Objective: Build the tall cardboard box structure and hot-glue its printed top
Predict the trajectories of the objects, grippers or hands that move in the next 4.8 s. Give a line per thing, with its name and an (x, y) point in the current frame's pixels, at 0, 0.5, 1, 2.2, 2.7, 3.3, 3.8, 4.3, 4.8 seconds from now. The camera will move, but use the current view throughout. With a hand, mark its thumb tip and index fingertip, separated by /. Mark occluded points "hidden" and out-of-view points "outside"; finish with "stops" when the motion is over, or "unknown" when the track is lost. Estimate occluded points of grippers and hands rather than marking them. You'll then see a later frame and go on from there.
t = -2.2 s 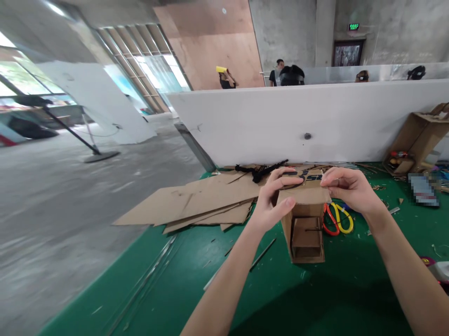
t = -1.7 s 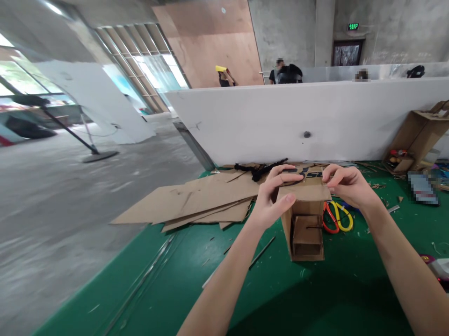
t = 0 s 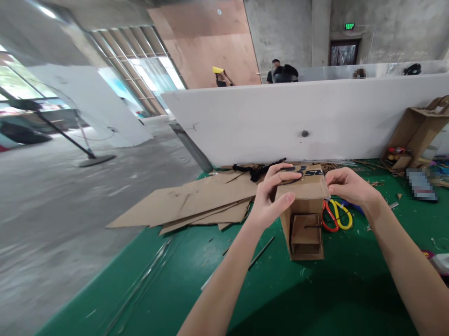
tall cardboard box structure with printed top: (303, 214) (303, 213) (309, 244) (312, 237) (313, 237) (316, 236) (298, 253) (298, 222) (294, 214)
left hand: (295, 196)/(300, 178) (290, 184)/(295, 174) unknown
right hand: (323, 194)/(323, 191) (319, 191)/(323, 182) (314, 182)/(310, 172) (314, 177)/(311, 174) (314, 178)/(310, 176) (313, 177)/(311, 176) (316, 186)/(305, 180) (293, 224)/(311, 208) outside

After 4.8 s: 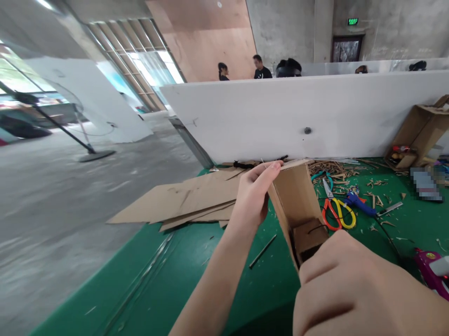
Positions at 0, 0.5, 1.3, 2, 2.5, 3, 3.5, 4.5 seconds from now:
tall cardboard box structure with printed top: (300, 213) (300, 211) (321, 232) (323, 233) (327, 232) (325, 237) (324, 238) (319, 243)
left hand: (283, 161)/(284, 165) (288, 163)/(288, 165) (300, 167)/(301, 170) (300, 168)/(300, 173) (301, 170)/(301, 173) (295, 165)/(301, 171) (297, 168)/(301, 171) (298, 168)/(302, 173)

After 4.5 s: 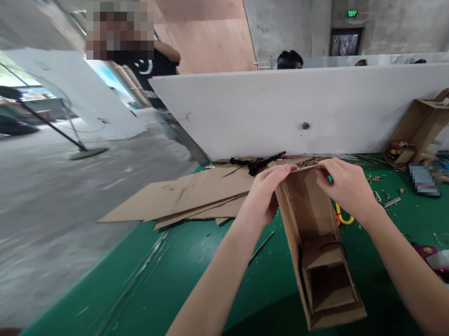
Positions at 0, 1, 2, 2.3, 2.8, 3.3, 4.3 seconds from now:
tall cardboard box structure with printed top: (317, 241) (318, 239) (303, 257) (305, 258) (302, 242) (300, 242) (306, 222)
right hand: (320, 168)/(318, 175) (320, 169)/(321, 180) (325, 185)/(314, 187) (325, 189)/(317, 189) (324, 184)/(311, 184) (326, 184)/(314, 184) (326, 178)/(316, 170)

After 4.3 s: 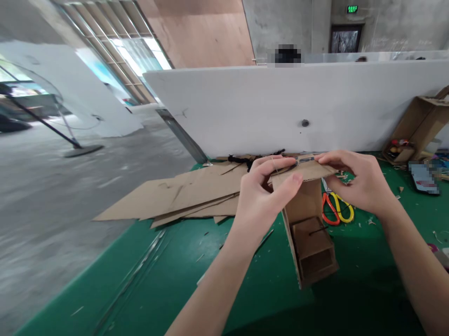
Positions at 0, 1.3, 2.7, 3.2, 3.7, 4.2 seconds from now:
tall cardboard box structure with printed top: (307, 220) (317, 248) (312, 214) (313, 214) (315, 218) (316, 226)
left hand: (302, 171)/(298, 163) (299, 161)/(303, 169) (294, 161)/(289, 159) unknown
right hand: (327, 176)/(317, 167) (322, 174)/(320, 174) (310, 174)/(306, 170) (317, 169)/(311, 175) (324, 166)/(316, 172) (324, 164)/(319, 166)

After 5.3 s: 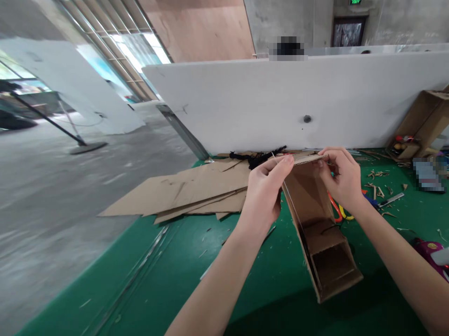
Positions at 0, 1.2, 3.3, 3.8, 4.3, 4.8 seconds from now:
tall cardboard box structure with printed top: (318, 222) (323, 220) (316, 211) (316, 211) (311, 218) (310, 242)
right hand: (322, 163)/(318, 164) (318, 164)/(317, 169) (319, 163)/(317, 161) (321, 162)/(318, 164) (319, 163)/(322, 148) (318, 167)/(311, 162)

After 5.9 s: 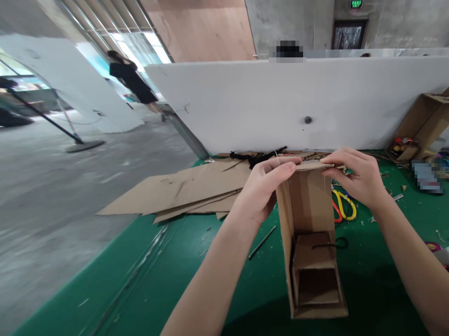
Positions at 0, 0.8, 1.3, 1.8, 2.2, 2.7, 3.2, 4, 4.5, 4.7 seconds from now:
tall cardboard box structure with printed top: (311, 236) (310, 235) (299, 218) (298, 222) (297, 224) (297, 224) (296, 223) (297, 223) (299, 222) (301, 223)
left hand: (300, 163)/(302, 162) (299, 169)/(303, 164) (293, 180)/(300, 164) (287, 180)/(299, 166) (287, 182)/(299, 168) (291, 182)/(301, 169) (287, 181)/(297, 155) (299, 181)/(309, 178) (302, 184)/(313, 183) (302, 186)/(313, 184)
right hand: (321, 171)/(318, 168) (320, 178)/(321, 174) (321, 182)/(311, 174) (319, 187)/(309, 180) (318, 187)/(308, 180) (318, 186)/(308, 176) (319, 189)/(309, 177) (312, 186)/(303, 170) (313, 186)/(304, 175) (315, 186)/(304, 176)

